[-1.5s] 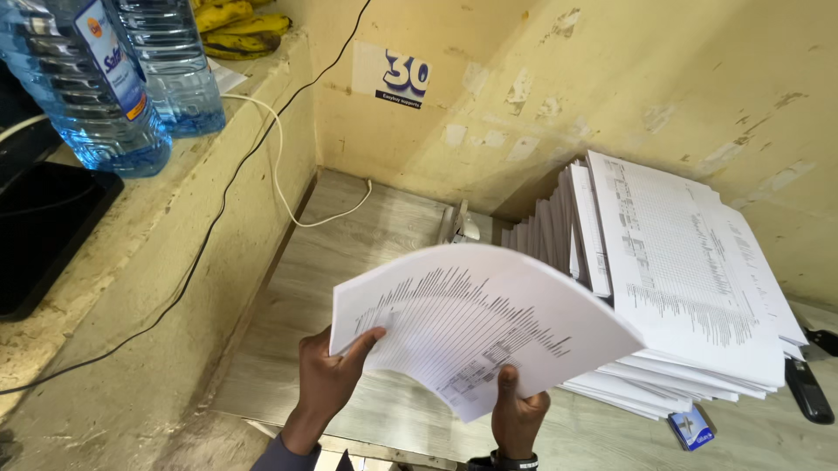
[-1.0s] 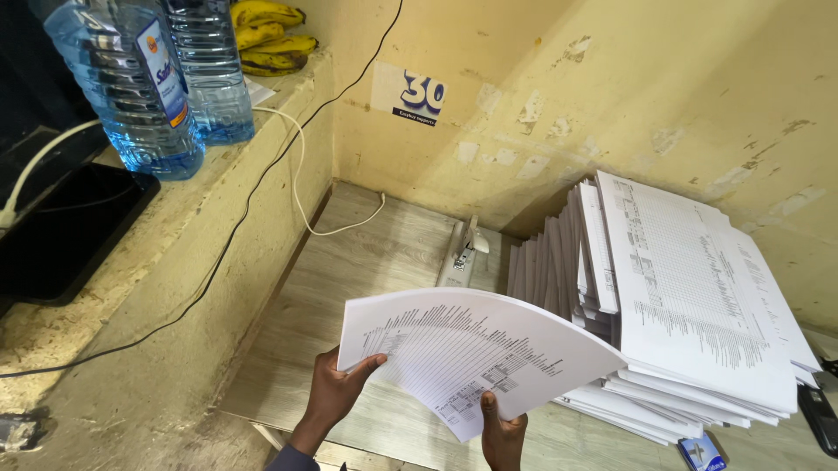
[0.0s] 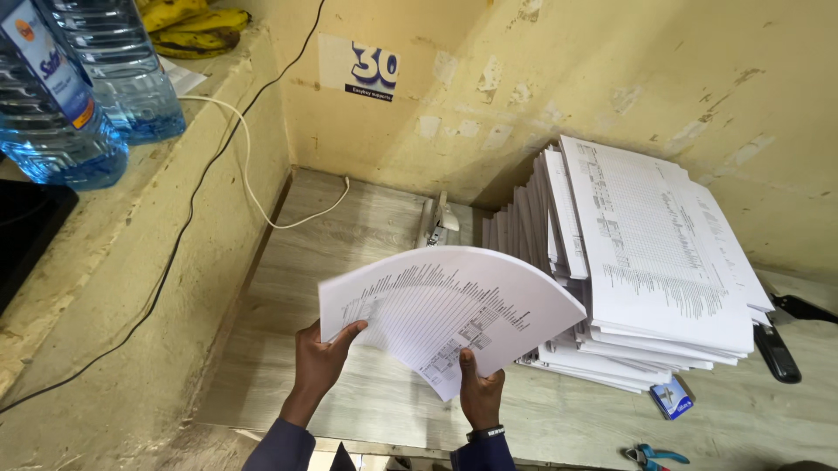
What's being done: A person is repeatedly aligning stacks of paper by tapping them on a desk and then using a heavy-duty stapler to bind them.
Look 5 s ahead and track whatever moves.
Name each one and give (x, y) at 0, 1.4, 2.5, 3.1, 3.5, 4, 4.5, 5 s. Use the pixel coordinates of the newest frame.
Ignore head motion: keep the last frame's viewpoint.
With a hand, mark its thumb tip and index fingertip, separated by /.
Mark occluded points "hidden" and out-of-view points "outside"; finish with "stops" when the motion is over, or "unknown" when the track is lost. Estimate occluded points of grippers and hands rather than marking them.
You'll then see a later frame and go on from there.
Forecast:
sheaf of printed sheets: (448, 307) (439, 308) (434, 334) (411, 349) (412, 336) (408, 347) (375, 349) (435, 318)
left hand: (364, 325)/(359, 317) (373, 272)/(380, 269) (383, 293)/(333, 297) (312, 342)/(295, 347) (316, 337)/(304, 335) (315, 352)/(305, 343) (315, 352)/(306, 350) (364, 300)/(353, 286)
right hand: (463, 352)/(461, 351) (454, 356)/(454, 367) (539, 382)/(548, 342) (500, 367)/(503, 354) (508, 369)/(513, 355) (533, 370)/(540, 359) (379, 323)/(391, 327) (546, 328)/(542, 351)

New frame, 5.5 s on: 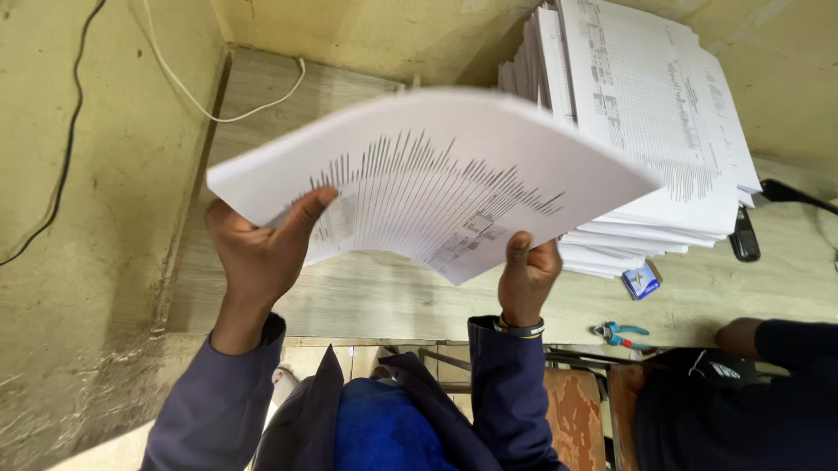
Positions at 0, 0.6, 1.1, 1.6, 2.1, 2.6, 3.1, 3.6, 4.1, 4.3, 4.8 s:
sheaf of printed sheets: (426, 181) (430, 205) (413, 220) (406, 228) (405, 224) (404, 220) (395, 233) (198, 241) (308, 299) (293, 289) (299, 285)
white heavy-duty stapler: (414, 123) (414, 123) (414, 123) (414, 123) (414, 123) (414, 123) (414, 123) (414, 123) (400, 147) (395, 171) (394, 190)
left hand: (341, 185)/(312, 172) (342, 213)/(334, 196) (336, 236)/(326, 224) (323, 242)/(310, 236) (308, 190)/(302, 164) (405, 203)/(416, 171) (380, 198)/(370, 196) (69, 300)/(82, 277) (244, 346)/(205, 352) (247, 336)/(223, 365) (251, 329)/(243, 345)
right hand: (523, 240)/(511, 238) (499, 241)/(494, 266) (462, 259)/(469, 241) (453, 259)/(453, 263) (445, 259)/(444, 275) (440, 259)/(434, 254) (437, 258)/(429, 254) (435, 184)/(438, 171) (387, 133)/(385, 133) (392, 160)/(386, 161) (393, 194)/(386, 190)

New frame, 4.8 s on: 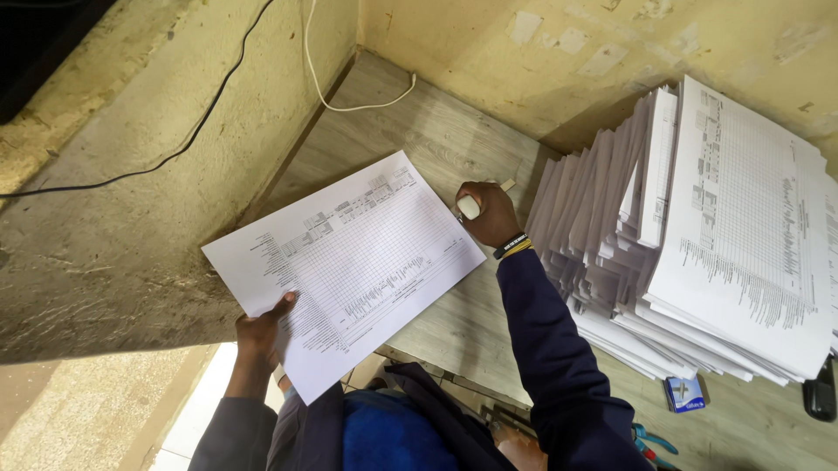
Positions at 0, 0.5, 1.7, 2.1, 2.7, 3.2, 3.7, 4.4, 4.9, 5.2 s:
sheaf of printed sheets: (347, 268) (353, 270) (344, 256) (341, 257) (339, 254) (338, 252) (336, 265) (352, 292) (356, 295) (356, 298)
white heavy-duty stapler: (469, 209) (471, 212) (473, 213) (472, 211) (476, 207) (473, 216) (462, 224) (475, 230) (459, 229) (459, 227)
left hand: (293, 292)/(281, 304) (300, 295)/(286, 313) (296, 271)/(281, 288) (292, 279)/(278, 295) (296, 275)/(284, 288) (300, 270)/(281, 281) (296, 280)/(267, 293) (309, 304)/(289, 317) (309, 314)/(294, 331) (310, 315)/(296, 330)
right hand: (464, 214)/(458, 208) (463, 210)/(459, 211) (462, 227)/(453, 214) (456, 204)/(446, 226) (433, 231)/(417, 240) (407, 243)/(415, 255) (451, 203)/(445, 213) (446, 207)/(439, 216) stops

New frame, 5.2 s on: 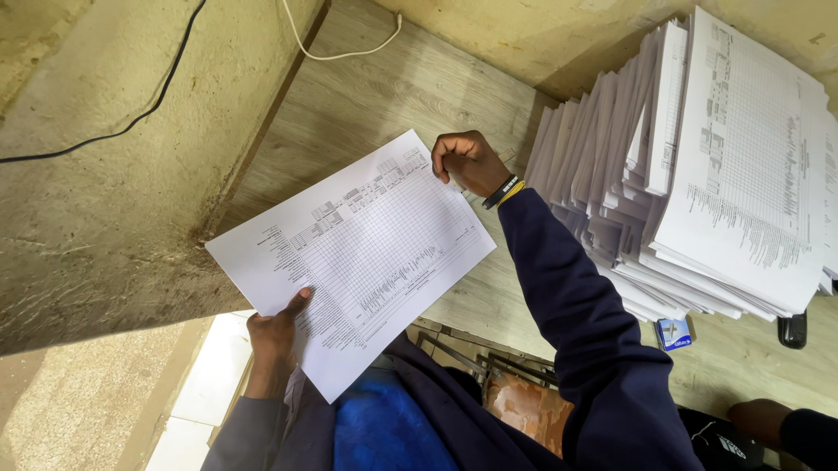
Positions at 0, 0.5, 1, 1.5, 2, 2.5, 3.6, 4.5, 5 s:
sheaf of printed sheets: (354, 262) (347, 258) (342, 261) (339, 272) (327, 275) (324, 282) (343, 245) (350, 254) (346, 256)
white heavy-duty stapler: (460, 183) (466, 174) (462, 179) (468, 176) (499, 139) (475, 170) (463, 168) (446, 172) (467, 165)
left hand: (308, 282)/(294, 297) (311, 286)/(292, 293) (299, 280)/(285, 293) (292, 295)/(278, 298) (281, 306)/(272, 314) (268, 314)/(264, 302) (289, 270)/(281, 289) (310, 282)/(294, 302) (308, 270)/(278, 295)
right hand: (440, 162)/(434, 173) (408, 190)/(408, 202) (490, 124)/(482, 129) (482, 168)/(477, 166) (504, 195)/(469, 192) (491, 143)/(494, 146) (541, 154)/(524, 170) (421, 165)/(402, 172) (408, 190)/(389, 194)

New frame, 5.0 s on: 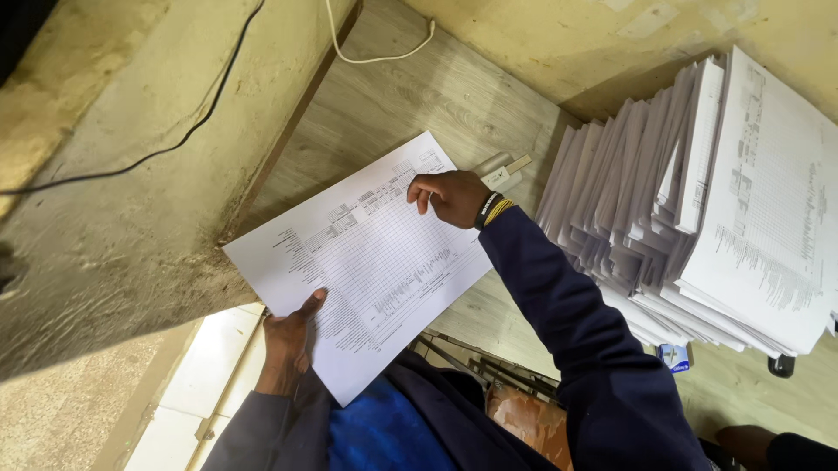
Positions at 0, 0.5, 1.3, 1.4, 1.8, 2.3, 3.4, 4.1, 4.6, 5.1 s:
sheaf of printed sheets: (367, 262) (362, 255) (396, 300) (394, 299) (387, 299) (381, 289) (377, 280) (371, 289) (361, 284) (426, 288)
left hand: (331, 277)/(294, 296) (317, 281)/(304, 282) (350, 324)/(336, 322) (349, 324)/(338, 323) (350, 316)/(340, 317) (347, 312)/(332, 312) (338, 308)/(315, 314) (318, 311)/(299, 301) (306, 303)/(294, 302) (296, 287)/(296, 273)
right hand: (433, 198)/(414, 201) (442, 175)/(438, 183) (460, 155)/(454, 174) (463, 156)/(453, 173) (439, 181)/(429, 193) (422, 187)/(424, 194) (408, 191)/(413, 195) (517, 136)/(515, 139) (417, 355)/(390, 366) (470, 361)/(474, 353)

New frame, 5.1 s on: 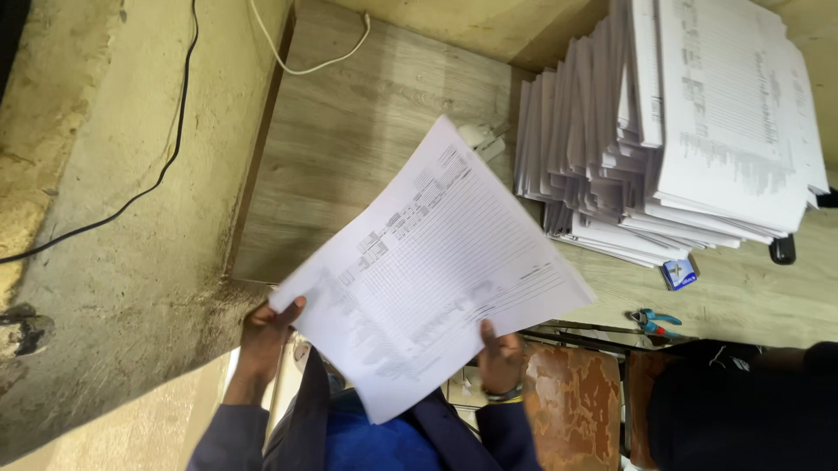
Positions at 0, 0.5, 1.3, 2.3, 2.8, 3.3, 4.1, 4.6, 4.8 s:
sheaf of printed sheets: (426, 272) (489, 292) (506, 209) (504, 254) (698, 438) (575, 413) (595, 411) stops
white heavy-duty stapler: (479, 141) (479, 141) (479, 141) (479, 141) (479, 141) (479, 141) (479, 141) (474, 164) (468, 162)
left hand: (304, 302)/(301, 290) (437, 191)/(423, 196) (438, 179)/(426, 169) (479, 103)/(472, 75) (421, 222)/(424, 223) (417, 232)/(418, 234) (419, 234)/(419, 235) (438, 212)/(411, 166) (442, 201)/(414, 177)
right hand: (487, 330)/(487, 320) (555, 303)/(561, 338) (541, 230)/(536, 216) (550, 272)/(551, 260) (630, 448)/(628, 428) (553, 419)/(544, 401) (555, 468)/(529, 429) (494, 381)/(469, 395) (534, 337)/(520, 349)

